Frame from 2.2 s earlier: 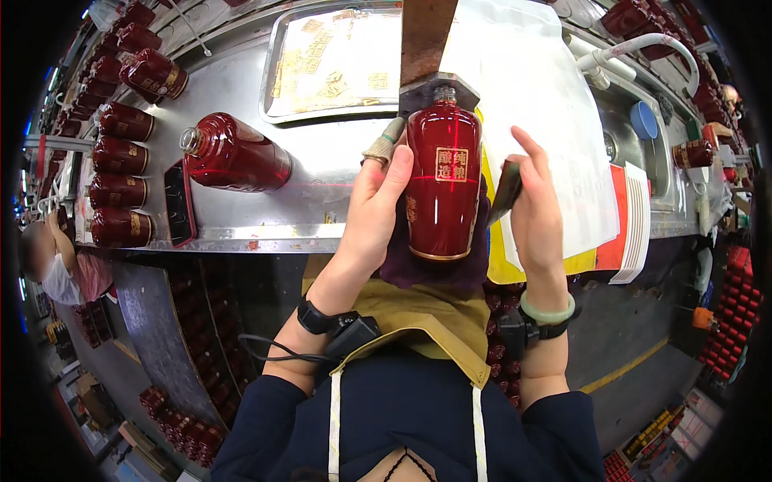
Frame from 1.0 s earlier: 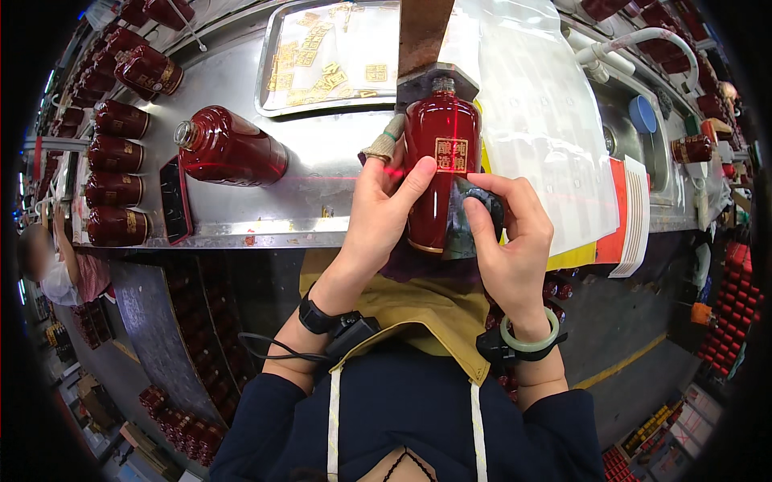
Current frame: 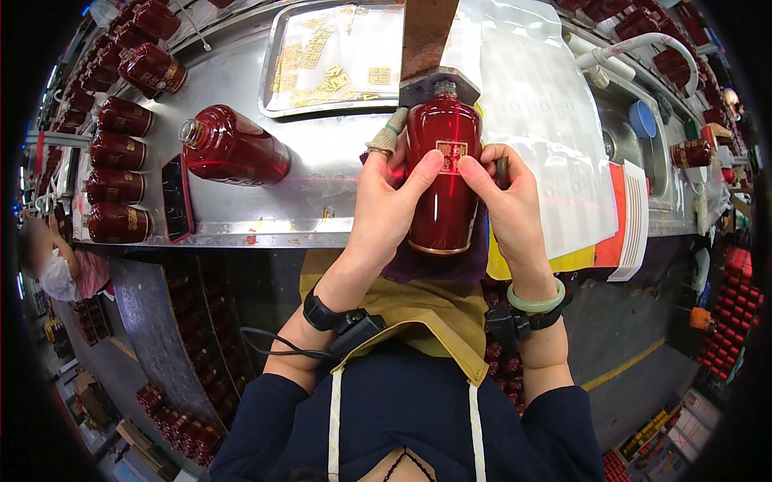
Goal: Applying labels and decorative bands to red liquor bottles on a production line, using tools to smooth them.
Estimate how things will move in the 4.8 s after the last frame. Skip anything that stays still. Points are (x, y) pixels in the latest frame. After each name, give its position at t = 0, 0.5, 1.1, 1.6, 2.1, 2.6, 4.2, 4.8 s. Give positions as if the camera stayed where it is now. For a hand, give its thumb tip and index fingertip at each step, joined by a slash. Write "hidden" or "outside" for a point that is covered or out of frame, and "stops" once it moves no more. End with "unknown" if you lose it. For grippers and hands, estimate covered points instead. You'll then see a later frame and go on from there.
red liquor bottle: (444, 174) (445, 175) (444, 172) (440, 173) (443, 172) (445, 172) (461, 165) (112, 142)
dark green scraper card: (501, 172) (501, 173) (505, 174) (471, 198) (431, 226) (435, 133) (564, 87) (610, 158)
left hand: (439, 151)/(410, 113) (440, 152)/(411, 113) (452, 165)/(416, 119) (458, 179)/(417, 131) (446, 242)/(394, 168) (449, 238)/(403, 163) (440, 119)/(433, 126) (86, 149)/(80, 90)
right hand: (459, 159)/(474, 163) (461, 160)/(475, 162) (506, 153)/(497, 133) (469, 175)/(450, 153) (465, 232)/(449, 233) (456, 139)/(443, 121) (560, 116)/(556, 97) (615, 158)/(623, 137)

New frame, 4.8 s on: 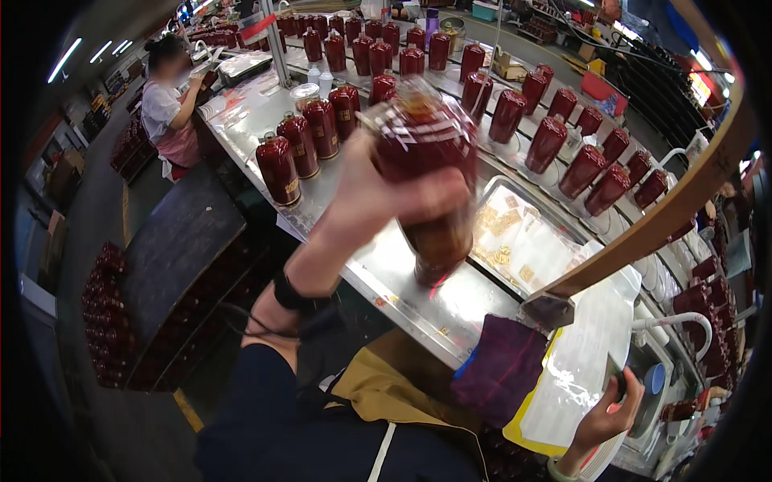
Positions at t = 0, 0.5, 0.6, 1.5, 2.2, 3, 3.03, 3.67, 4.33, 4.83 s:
red liquor bottle: (428, 181) (360, 126) (358, 125) (364, 129) stops
red liquor bottle: (436, 247) (436, 247) (436, 247) (490, 330) (535, 350) (535, 347) stops
dark green scraper card: (615, 378) (595, 381) (593, 377) (507, 394) (521, 414) hidden hidden hidden hidden hidden
white translucent cover sheet: (581, 361) (581, 361) (581, 361) (581, 361) (581, 361) (582, 367) (584, 364) (602, 315) stops
gold band decal with round emblem: hidden hidden hidden hidden hidden hidden hidden (590, 302) (577, 307) (576, 309)
left hand: (463, 193)/(442, 122) (380, 117)/(352, 110) (378, 116)/(349, 110) (496, 303)/(503, 295) (528, 367)/(533, 316) (526, 366)/(533, 312) (526, 367)/(532, 313) (520, 371)/(532, 321) (518, 376)/(532, 329) (518, 377)/(536, 323)
right hand: (617, 380)/(628, 368) (599, 385)/(608, 374) (596, 383)/(605, 372) (456, 402)/(522, 356) (501, 406)/(524, 385) (515, 431)/(523, 431) (521, 428)/(529, 427) (613, 337)/(620, 332) (586, 295)/(592, 285) (584, 295)/(590, 288)

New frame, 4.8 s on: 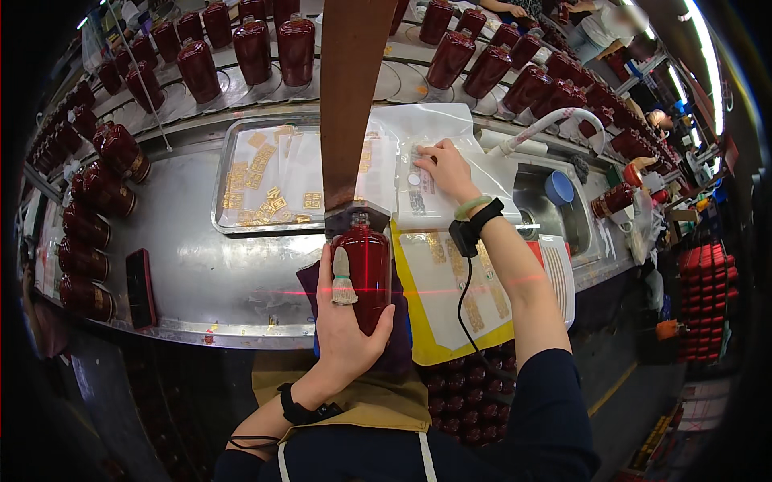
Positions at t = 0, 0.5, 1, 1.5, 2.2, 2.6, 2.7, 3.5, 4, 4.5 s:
dark green scraper card: hidden hidden (484, 231) (468, 317) hidden hidden hidden hidden hidden hidden
white translucent cover sheet: (434, 175) (434, 175) (434, 175) (434, 175) (443, 162) (447, 163) (448, 161) (549, 138) (618, 304) hidden
gold band decal with round emblem: (415, 183) (412, 187) (434, 226) (438, 299) stops
left hand: (386, 311)/(350, 252) (385, 309)/(348, 253) (385, 304)/(351, 251) (384, 302)/(345, 249) (382, 306)/(346, 251) (382, 306)/(348, 250) (383, 305)/(351, 251) (379, 301)/(340, 247) (360, 282)/(332, 236) (363, 289)/(332, 236)
right hand: (416, 163)/(419, 151) (416, 166)/(417, 160) (458, 236)/(459, 189) (454, 326)/(442, 304) (467, 196)/(470, 197) (488, 209)/(493, 209) (517, 203)/(513, 198) (634, 126)/(629, 117) (627, 345)/(625, 343) (492, 304)/(493, 299)

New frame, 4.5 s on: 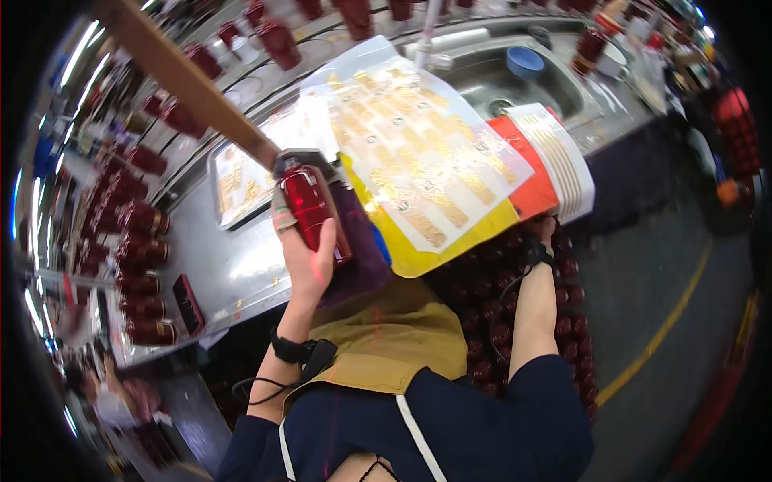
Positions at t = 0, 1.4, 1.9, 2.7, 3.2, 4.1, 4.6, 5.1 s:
red liquor bottle: (312, 212) (318, 213) (329, 212) (328, 212) (321, 216) stops
dark green scraper card: hidden hidden (345, 120) (366, 126) (386, 133) (346, 166) (342, 169) (362, 202)
gold character decal: hidden hidden hidden hidden (353, 150) (324, 203) stops
left hand: (326, 220)/(282, 188) (348, 225)/(304, 192) (349, 228)/(327, 202) (349, 230)/(304, 194) (324, 224)/(299, 191) (325, 212)/(301, 188) (327, 216)/(305, 191) (304, 208)/(298, 192)
right hand: (526, 207)/(528, 202) (455, 125)/(450, 117) (329, 132)/(330, 129) (298, 156)/(295, 147) (353, 146)/(359, 142) (309, 178)/(317, 168) (307, 179)/(314, 169) (333, 180)/(332, 169)

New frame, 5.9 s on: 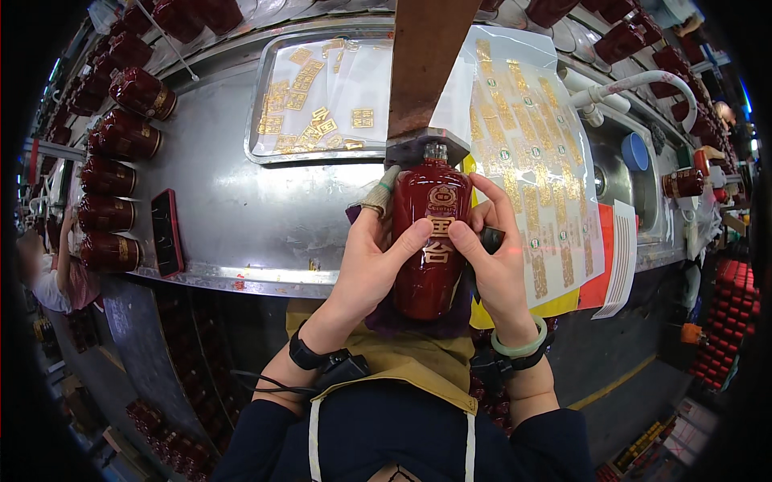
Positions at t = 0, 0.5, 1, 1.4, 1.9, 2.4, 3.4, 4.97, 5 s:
dark green scraper card: (491, 241) (492, 240) (480, 241) (437, 201) (509, 165) (486, 244) (461, 220) (502, 207) (497, 209)
left hand: (428, 223)/(403, 174) (431, 222)/(403, 174) (431, 224)/(400, 175) (444, 232)/(408, 178) (425, 221)/(407, 176) (427, 243)/(396, 183) (424, 259)/(389, 186) (464, 277)/(436, 193) (463, 274)/(434, 192)
right hand: (446, 228)/(470, 179) (447, 225)/(469, 179) (481, 208)/(480, 165) (475, 191)/(447, 176) (509, 153)/(499, 130) (441, 249)/(470, 188) (471, 266)/(451, 251) (511, 194)/(511, 172) (507, 195)/(507, 173)

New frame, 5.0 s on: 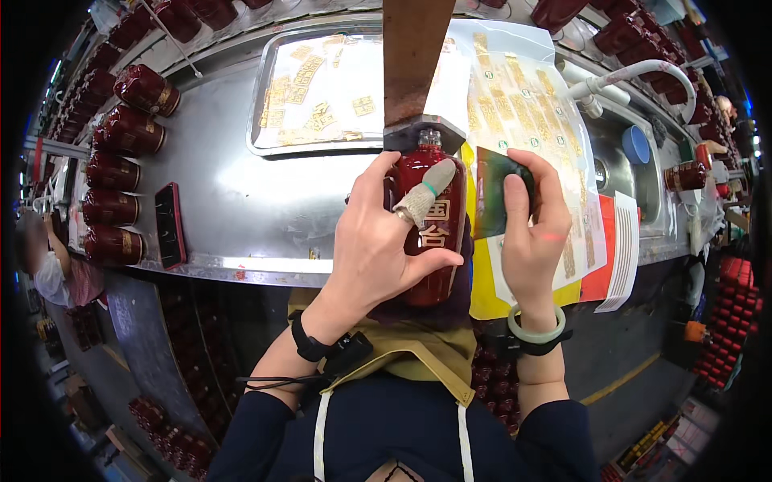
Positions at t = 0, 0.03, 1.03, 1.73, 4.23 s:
dark green scraper card: (497, 193) (492, 194) (487, 198) (481, 219) hidden
left hand: (461, 264)/(431, 181) (460, 261)/(429, 180) (402, 179)/(392, 146) (427, 219)/(392, 162) (507, 247)/(507, 158)
right hand: (506, 179)/(505, 158) (501, 180)/(501, 158) (447, 191)/(465, 180) (439, 228)/(465, 203) (602, 178)/(588, 165)

